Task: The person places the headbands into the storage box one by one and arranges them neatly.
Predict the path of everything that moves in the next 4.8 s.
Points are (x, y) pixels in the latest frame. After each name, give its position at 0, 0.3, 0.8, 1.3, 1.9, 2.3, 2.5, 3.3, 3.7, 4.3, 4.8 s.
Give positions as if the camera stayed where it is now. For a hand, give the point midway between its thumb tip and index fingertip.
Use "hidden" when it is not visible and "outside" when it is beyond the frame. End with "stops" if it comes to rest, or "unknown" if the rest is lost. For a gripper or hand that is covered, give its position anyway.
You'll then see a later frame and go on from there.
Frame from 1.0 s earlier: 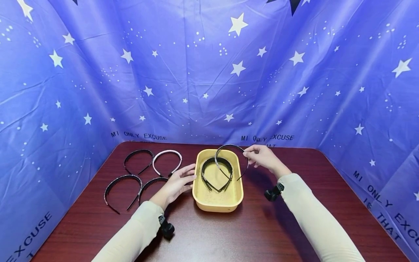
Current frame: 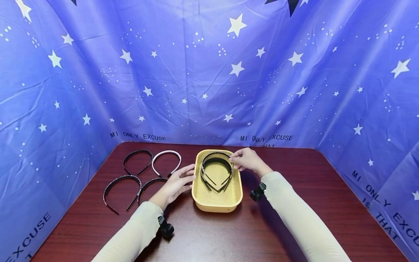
right hand: (233, 160) (231, 161) (230, 161) (231, 161) (231, 162) (231, 162) (231, 161) (238, 162) (242, 164) (243, 172) (242, 174)

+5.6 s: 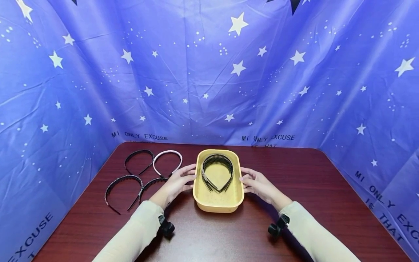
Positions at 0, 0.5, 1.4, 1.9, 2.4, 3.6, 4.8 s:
black patterned toothed headband: (156, 192) (156, 192) (156, 192) (156, 192) (156, 192) (158, 193) (163, 186)
left hand: (199, 171) (196, 173) (171, 169) (159, 172) (155, 179) (157, 179) (155, 172)

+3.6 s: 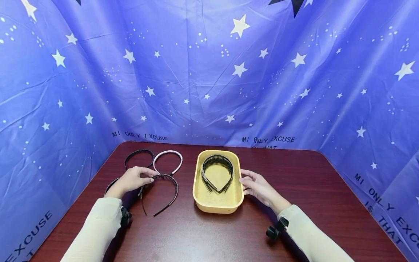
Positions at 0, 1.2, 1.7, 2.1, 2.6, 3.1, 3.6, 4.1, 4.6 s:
black patterned toothed headband: (159, 193) (164, 185) (169, 178) (176, 174) (189, 171) (199, 168) (211, 166) (216, 168) (217, 169)
left hand: (157, 179) (156, 172) (159, 167) (166, 164) (178, 160) (189, 158) (200, 156) (206, 157) (209, 157)

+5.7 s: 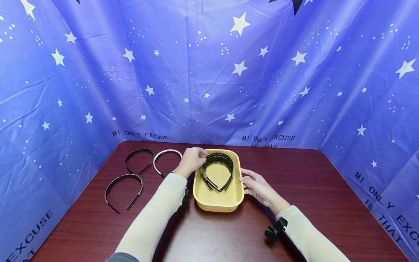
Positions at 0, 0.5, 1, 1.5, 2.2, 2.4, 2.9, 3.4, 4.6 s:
left hand: (208, 158) (209, 157) (210, 156) (205, 154) (188, 155) (181, 156) (163, 158) (145, 163) (114, 179)

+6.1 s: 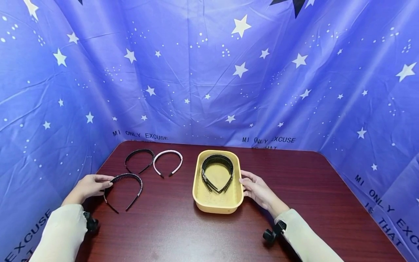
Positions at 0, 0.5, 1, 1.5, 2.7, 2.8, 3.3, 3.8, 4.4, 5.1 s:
black floral toothed headband: (123, 191) (127, 188) (133, 183) (139, 177) (169, 167) (172, 166) (188, 163) (201, 163) (214, 165) (219, 167)
left hand: (113, 183) (116, 179) (122, 176) (128, 170) (159, 159) (161, 159) (178, 155) (190, 154) (204, 154) (210, 155)

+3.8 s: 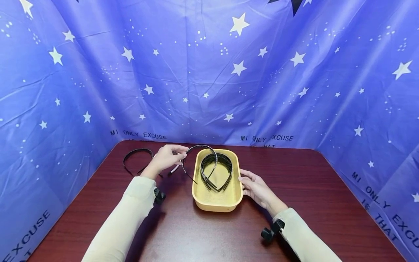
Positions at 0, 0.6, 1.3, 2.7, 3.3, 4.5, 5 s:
black floral toothed headband: (200, 162) (213, 164) (217, 166) stops
left hand: (189, 153) (203, 153) (209, 154) (208, 156) (208, 156) (184, 144) (169, 143)

